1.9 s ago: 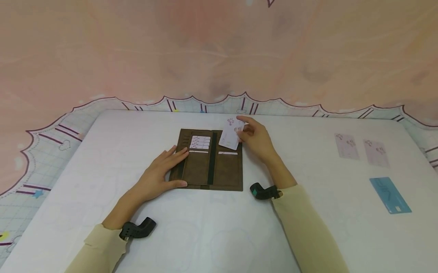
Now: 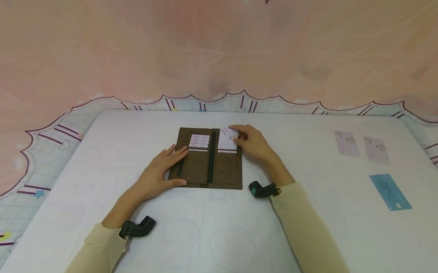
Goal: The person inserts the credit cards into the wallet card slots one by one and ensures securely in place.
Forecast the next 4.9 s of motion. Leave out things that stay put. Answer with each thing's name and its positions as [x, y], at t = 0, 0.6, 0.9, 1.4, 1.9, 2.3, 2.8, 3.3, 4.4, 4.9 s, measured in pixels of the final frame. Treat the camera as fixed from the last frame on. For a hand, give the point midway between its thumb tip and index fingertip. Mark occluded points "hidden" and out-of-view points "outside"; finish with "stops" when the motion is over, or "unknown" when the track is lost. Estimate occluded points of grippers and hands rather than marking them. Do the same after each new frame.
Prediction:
pale pink patterned card: [228, 139] [228, 142] [227, 143] [227, 145] stops
right hand: [227, 133] [227, 138] [226, 139] [227, 143] [227, 143] [227, 144] [225, 143] [225, 144] [226, 145] [257, 128]

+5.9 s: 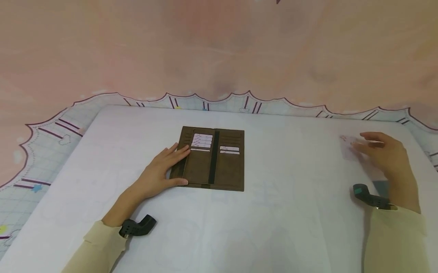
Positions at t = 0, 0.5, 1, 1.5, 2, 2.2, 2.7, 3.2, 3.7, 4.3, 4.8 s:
pale pink patterned card: [351, 147] [347, 145] [343, 145] [340, 143] [339, 143] [339, 141] [346, 134] [313, 117] [281, 114] [251, 123] [240, 128]
right hand: [353, 138] [344, 139] [335, 141] [331, 140] [332, 140] [332, 138] [345, 125] [314, 110] [280, 107] [251, 116] [241, 122]

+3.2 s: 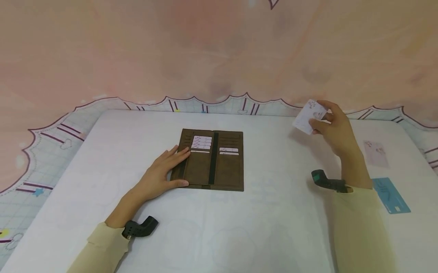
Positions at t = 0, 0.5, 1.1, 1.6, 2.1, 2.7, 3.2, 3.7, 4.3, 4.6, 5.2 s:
pale pink patterned card: [309, 117] [278, 115] [249, 124] [238, 129] [234, 132] [231, 135] [231, 136] [230, 137] [229, 140] stops
right hand: [310, 111] [277, 108] [249, 117] [239, 123] [235, 126] [231, 128] [231, 129] [230, 130] [228, 136] stops

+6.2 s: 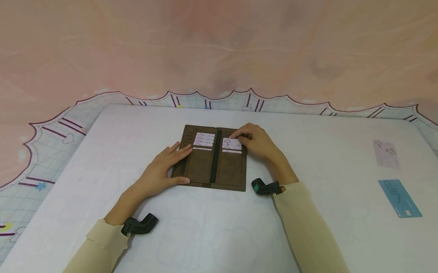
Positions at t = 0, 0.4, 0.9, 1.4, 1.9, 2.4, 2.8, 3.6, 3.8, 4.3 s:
right hand: [231, 138] [232, 138] [231, 140] [233, 139] [233, 139] [233, 139] [233, 141] [300, 138] [342, 152] [382, 173]

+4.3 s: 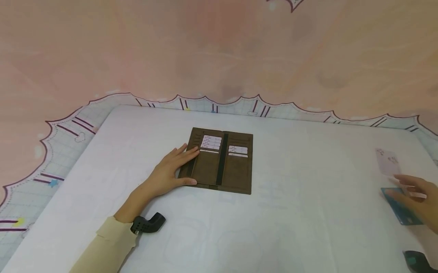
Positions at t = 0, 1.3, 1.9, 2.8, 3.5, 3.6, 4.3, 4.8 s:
blue credit card: [402, 206] [395, 204] [396, 203] [394, 199] [348, 158] [343, 155] [304, 151] [279, 135]
right hand: [384, 181] [381, 191] [378, 193] [383, 181] [348, 144] [343, 141] [303, 136] [282, 125]

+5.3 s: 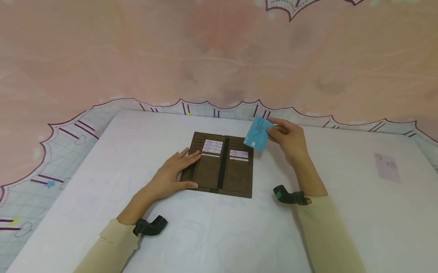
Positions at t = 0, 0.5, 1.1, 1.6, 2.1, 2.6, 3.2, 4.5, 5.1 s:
blue credit card: [259, 133] [250, 130] [247, 134] [246, 136] [243, 138] [242, 139] stops
right hand: [264, 124] [256, 123] [252, 126] [250, 129] [246, 130] [244, 132] [243, 133] [242, 135] [241, 136]

